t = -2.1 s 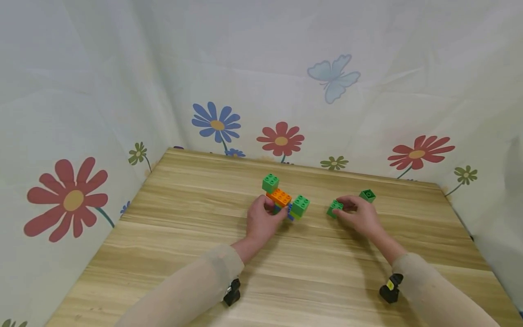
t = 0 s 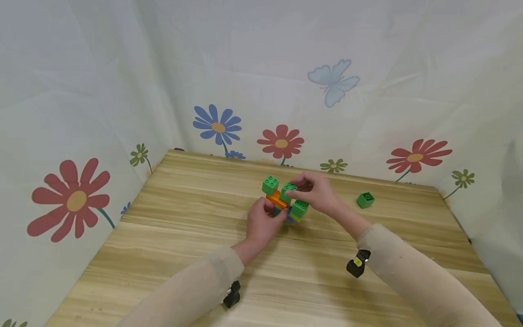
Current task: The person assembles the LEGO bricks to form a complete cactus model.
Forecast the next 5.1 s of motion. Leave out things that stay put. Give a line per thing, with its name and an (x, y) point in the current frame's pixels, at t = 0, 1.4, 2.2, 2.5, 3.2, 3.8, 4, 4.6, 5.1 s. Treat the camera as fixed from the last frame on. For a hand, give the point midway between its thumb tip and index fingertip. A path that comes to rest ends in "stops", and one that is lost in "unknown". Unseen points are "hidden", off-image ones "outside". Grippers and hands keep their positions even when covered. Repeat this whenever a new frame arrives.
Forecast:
right hand: (284, 188) (280, 196) (293, 188) (312, 188) (344, 191) (361, 192) stops

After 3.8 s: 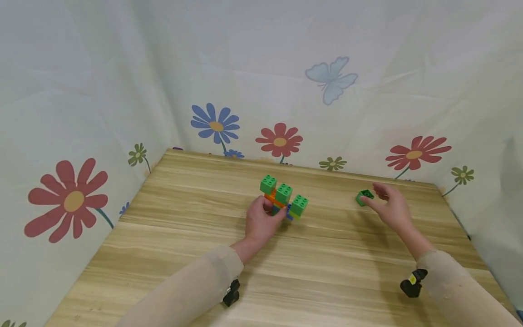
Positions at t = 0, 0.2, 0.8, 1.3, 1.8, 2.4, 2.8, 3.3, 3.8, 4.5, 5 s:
green square LEGO brick: (364, 197) (364, 197) (364, 197) (364, 197) (360, 199) (352, 200) (354, 199) (359, 199) (358, 200) (358, 202) (357, 205)
right hand: (359, 190) (361, 192) (360, 193) (359, 194) (358, 195) (351, 197) (353, 198) (357, 199) (356, 195) (350, 200) (349, 204)

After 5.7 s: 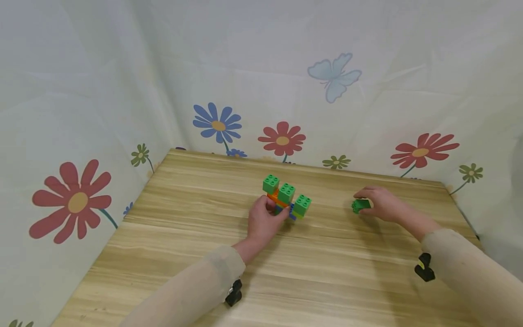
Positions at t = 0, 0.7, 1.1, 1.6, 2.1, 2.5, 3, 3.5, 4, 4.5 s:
green square LEGO brick: (361, 205) (354, 206) (339, 200) (323, 186) (311, 178) (299, 177) (291, 180) stops
right hand: (349, 205) (344, 206) (333, 198) (320, 185) (308, 177) (297, 177) (291, 180) (288, 182) stops

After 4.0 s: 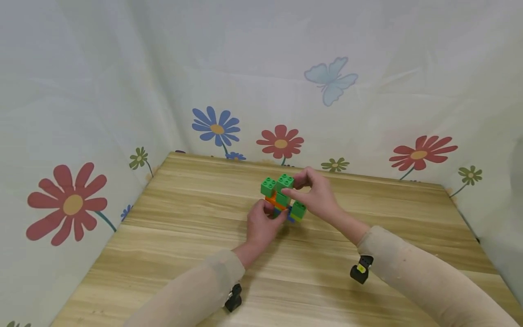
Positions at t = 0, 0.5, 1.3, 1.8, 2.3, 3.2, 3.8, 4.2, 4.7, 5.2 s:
left hand: (275, 210) (275, 210) (276, 210) (276, 210) (276, 209) (270, 210) (258, 196) (261, 188) stops
right hand: (283, 187) (285, 187) (283, 184) (282, 186) (283, 185) (292, 185) (305, 196) (304, 201) (303, 204) (301, 205)

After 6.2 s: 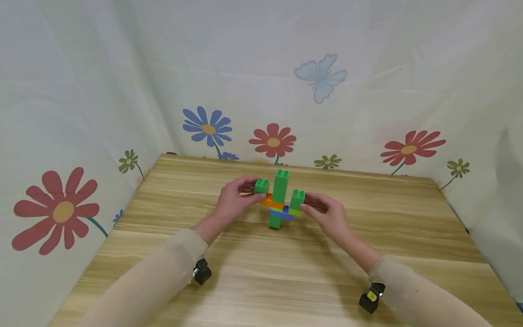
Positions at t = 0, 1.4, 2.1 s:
left hand: (258, 187) (262, 195) (265, 199)

